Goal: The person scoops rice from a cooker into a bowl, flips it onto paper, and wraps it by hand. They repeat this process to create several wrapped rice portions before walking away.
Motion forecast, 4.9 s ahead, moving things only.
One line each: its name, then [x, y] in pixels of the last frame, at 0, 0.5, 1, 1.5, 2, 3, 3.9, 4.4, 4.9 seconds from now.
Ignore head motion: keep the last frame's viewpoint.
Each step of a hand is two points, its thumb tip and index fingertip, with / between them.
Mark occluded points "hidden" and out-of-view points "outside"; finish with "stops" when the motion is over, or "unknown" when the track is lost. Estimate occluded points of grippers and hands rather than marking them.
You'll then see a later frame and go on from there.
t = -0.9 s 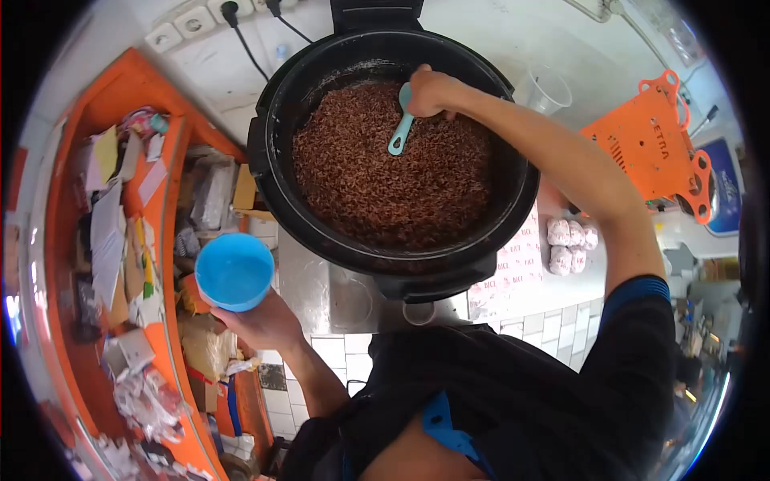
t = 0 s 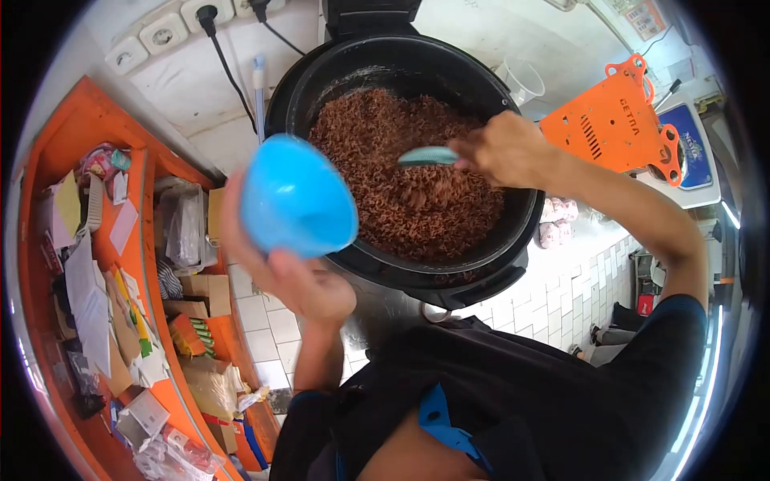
small blue plastic bowl: [296, 200] [417, 186] [386, 107] [404, 118] [510, 197] [522, 194] [510, 169] stops
light teal rice paddle: [433, 156] [439, 178] [447, 98] [409, 118] [430, 114] [442, 133] stops
pink printed rice wrapping paper: [509, 248] [509, 248] [509, 248] [509, 248] [509, 248] [509, 248] [509, 247] [502, 235] [510, 262]
molded portion of red rice: hidden hidden [384, 92] [413, 116] [462, 162] [493, 249] [493, 249] hidden hidden
left hand: [270, 246]/[235, 173] [436, 136]/[412, 158] [364, 83]/[399, 88] [386, 79]/[413, 77] [521, 225]/[517, 156] [500, 295]/[503, 275] [486, 277]/[483, 274] [513, 263]/[512, 251] [504, 281]/[508, 261]
right hand: [464, 162]/[466, 147] [462, 169]/[478, 175] [517, 129]/[509, 147] [470, 154]/[464, 197] [517, 135]/[507, 139] [521, 197]/[532, 178] [532, 245]/[528, 247] [501, 226]/[496, 214] [515, 285]/[519, 265]

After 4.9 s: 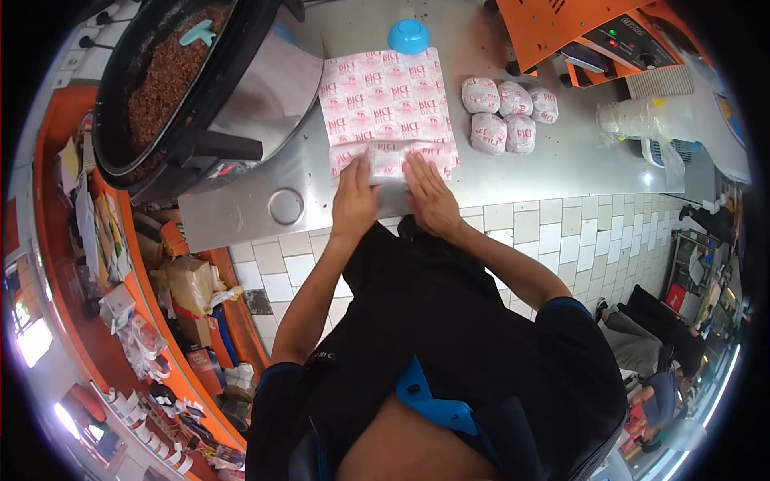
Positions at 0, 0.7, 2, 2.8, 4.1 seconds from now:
small blue plastic bowl: [408, 36] [408, 36] [495, 388] [619, 355] [712, 256]
pink printed rice wrapping paper: [392, 160] [414, 151] [555, 162] [555, 162] hidden
left hand: [373, 185]/[371, 156] [398, 170]/[399, 160] [514, 382]/[507, 379] [625, 354]/[622, 348] [715, 248]/[711, 251]
right hand: [408, 195]/[406, 166] [406, 162]/[417, 146] [411, 372]/[408, 369] [391, 366]/[389, 365] [639, 292]/[635, 295]

